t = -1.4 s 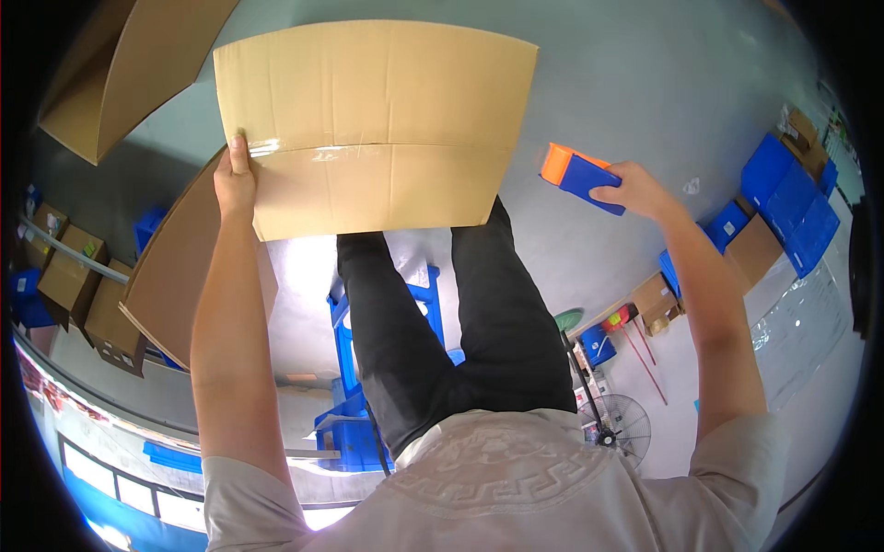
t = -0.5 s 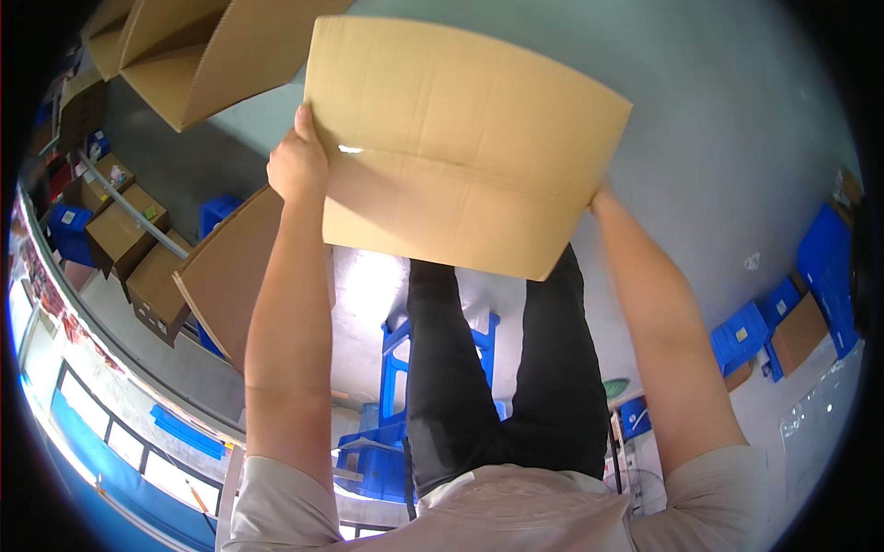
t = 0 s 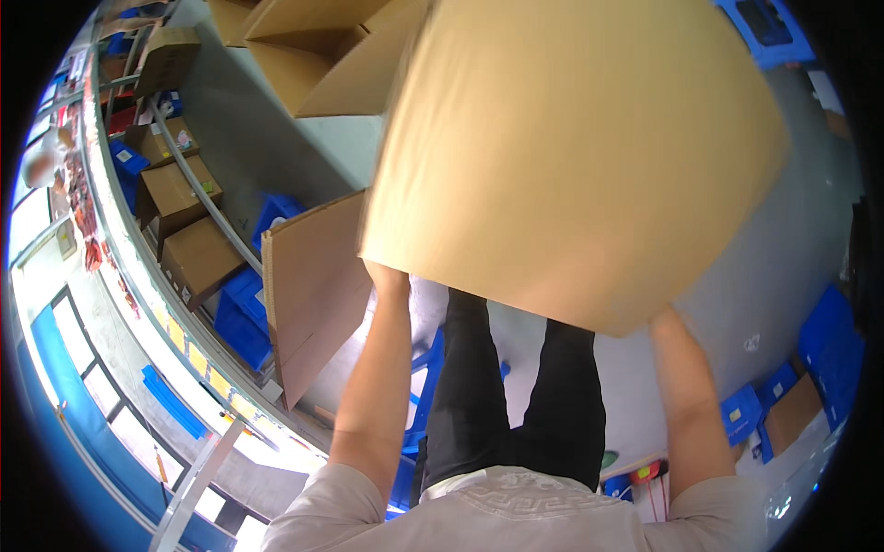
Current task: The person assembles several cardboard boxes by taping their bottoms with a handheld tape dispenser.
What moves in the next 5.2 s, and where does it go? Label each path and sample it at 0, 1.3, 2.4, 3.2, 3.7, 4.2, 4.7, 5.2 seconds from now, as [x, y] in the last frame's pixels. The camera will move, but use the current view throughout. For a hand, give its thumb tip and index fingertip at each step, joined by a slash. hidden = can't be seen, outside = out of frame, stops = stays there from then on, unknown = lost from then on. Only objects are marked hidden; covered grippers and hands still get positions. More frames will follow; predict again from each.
blue and orange tape dispenser: hidden [648, 315] [626, 267] [612, 260] [614, 248] [644, 268] [662, 279] [686, 315]
brown cardboard box: [566, 159] [418, 35] outside stops
brown cardboard box: [315, 290] [315, 290] [323, 286] [426, 197] [600, 150] [643, 155] [635, 176] [606, 212]
left hand: [375, 227]/[385, 216] [438, 57]/[438, 60] [338, 323]/[309, 315] [418, 278]/[405, 274] [632, 120]/[624, 85] [686, 138]/[658, 110] [645, 134]/[623, 99] [522, 127]/[541, 74]
right hand: [653, 265]/[643, 259] [639, 326]/[645, 324] [618, 278]/[622, 273] [606, 275]/[609, 273] [611, 260]/[611, 248] [603, 293]/[634, 282] [623, 304]/[648, 299] [653, 326]/[667, 317]

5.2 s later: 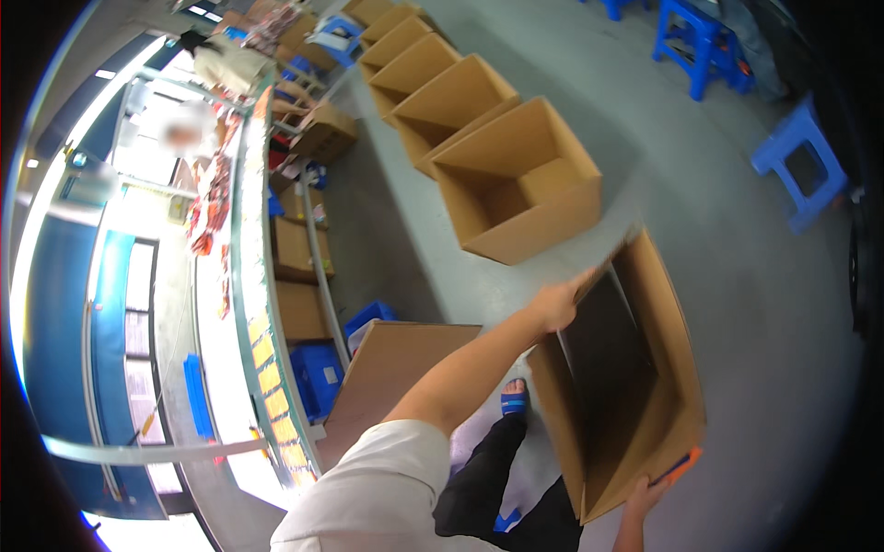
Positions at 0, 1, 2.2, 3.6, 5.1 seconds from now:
blue and orange tape dispenser: [678, 469] [628, 420] [601, 362] [544, 381] [551, 388]
brown cardboard box: [619, 375] [572, 395] [551, 403] [575, 379] [561, 389]
left hand: [566, 304]/[588, 266] [539, 410]/[534, 374] [449, 403]/[445, 392] [513, 336]/[506, 338] [492, 329]/[495, 332]
right hand: [645, 477]/[661, 471] [588, 417]/[615, 423] [580, 378]/[596, 368] [543, 396]/[552, 390] [552, 403]/[562, 400]

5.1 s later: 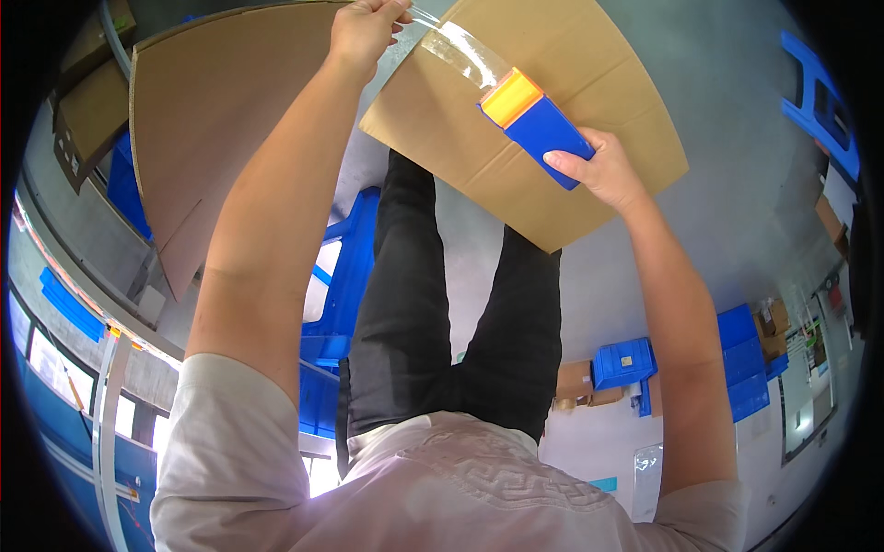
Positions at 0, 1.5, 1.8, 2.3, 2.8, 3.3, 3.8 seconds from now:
blue and orange tape dispenser: [536, 124] [637, 268] [630, 246] [629, 196] hidden hidden hidden
brown cardboard box: [525, 117] [530, 128] [536, 134] [544, 118] [622, 53] [600, 67] [674, 36]
left hand: [405, 0]/[408, 7] [430, 15]/[414, 16] [438, 23]/[422, 20] [426, 8]/[412, 8] unknown
right hand: [546, 158]/[548, 146] [643, 288]/[642, 279] [633, 261]/[635, 261] [612, 182]/[601, 181] [691, 170]/[684, 167] [588, 200]/[593, 194] [604, 209]/[616, 204]

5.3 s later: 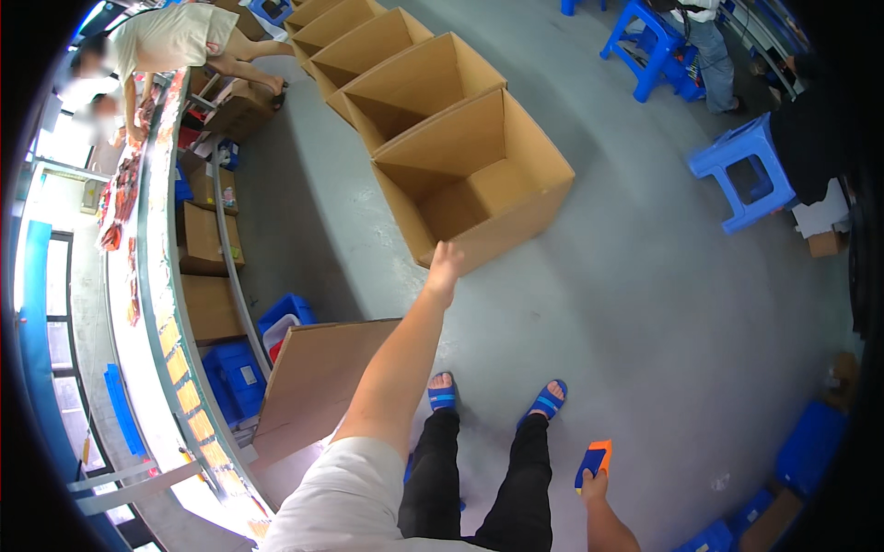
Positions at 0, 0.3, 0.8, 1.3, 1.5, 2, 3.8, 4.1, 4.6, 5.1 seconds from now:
blue and orange tape dispenser: [594, 464] [587, 439] [558, 402] [532, 407] [536, 401] [525, 396] [607, 445] [558, 420] [579, 429] [555, 348]
brown cardboard box: [318, 386] [318, 386] [305, 381] [271, 356] [279, 333] [426, 357] [505, 409] [510, 413] [495, 399] [465, 406]
left hand: [462, 252]/[448, 242] [313, 360]/[286, 344] [299, 409]/[292, 401] [272, 316]/[261, 312] [243, 261]/[248, 266] [372, 294]/[368, 294] [385, 400]/[397, 366] [442, 420]/[444, 383] [503, 417]/[463, 374] [492, 418]/[466, 380]
right hand: [586, 470]/[591, 471] [579, 452]/[587, 450] [554, 418]/[560, 416] [531, 424]/[537, 419] [533, 420]/[540, 414] [517, 419]/[533, 416] [568, 455]/[587, 457] [520, 413]/[550, 421] [551, 442]/[564, 426] [532, 379]/[550, 366]

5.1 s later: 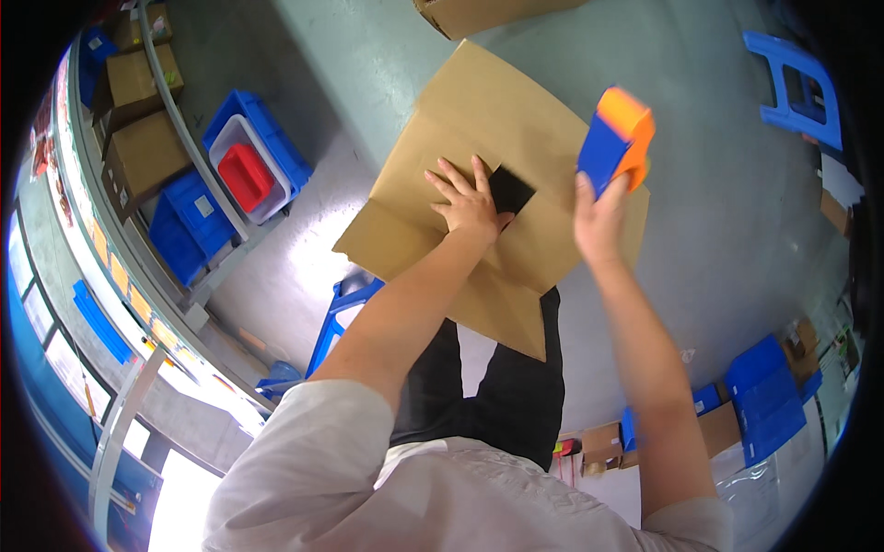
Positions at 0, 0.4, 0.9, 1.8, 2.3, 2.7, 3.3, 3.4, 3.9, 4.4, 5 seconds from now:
blue and orange tape dispenser: [616, 141] [579, 170] [582, 158] [494, 174] [488, 175] [513, 193] [503, 180] [507, 181] [498, 180] [635, 299] [621, 252]
brown cardboard box: [490, 200] [486, 192] [485, 160] [475, 152] [463, 154] [463, 154] [498, 168] [505, 170] [523, 178] [523, 184] [505, 183]
left hand: [510, 220]/[478, 163] [361, 213]/[370, 190] [426, 110]/[423, 107] [418, 123]/[424, 128] [454, 142]/[464, 145] [401, 105]/[406, 110] [423, 109]/[424, 112] [424, 112]/[421, 114] [447, 122]/[429, 110] [435, 117]/[425, 116] [423, 118]/[413, 116]
right hand: [580, 175]/[604, 163] [546, 189]/[569, 168] [566, 189]/[575, 175] [500, 202]/[502, 190] [497, 201]/[501, 192] [515, 218]/[522, 212] [508, 200]/[518, 202] [510, 201]/[518, 202] [504, 201]/[511, 197] [637, 317]/[637, 305] [601, 262]/[612, 267]

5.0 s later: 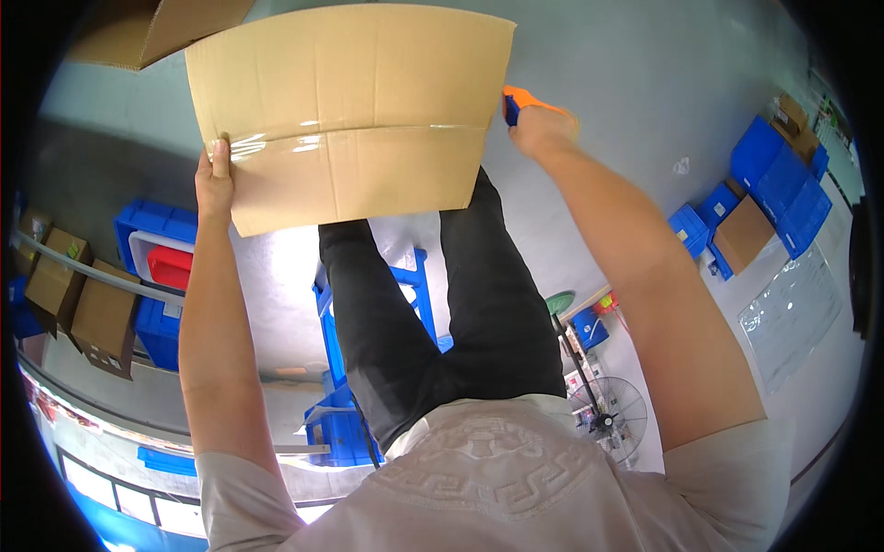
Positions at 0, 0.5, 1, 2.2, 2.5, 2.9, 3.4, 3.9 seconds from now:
blue and orange tape dispenser: [530, 108] hidden hidden [649, 102] [679, 111] [655, 103] hidden [722, 20]
brown cardboard box: [352, 121] [377, 92] hidden outside stops
left hand: [222, 139]/[224, 136] [229, 110]/[220, 132] unknown
right hand: [513, 131]/[530, 129] [468, 35]/[473, 41] [706, 73]/[694, 53] [630, 139]/[644, 116] [658, 144]/[673, 128] [633, 124]/[646, 111] outside [710, 49]/[696, 15]

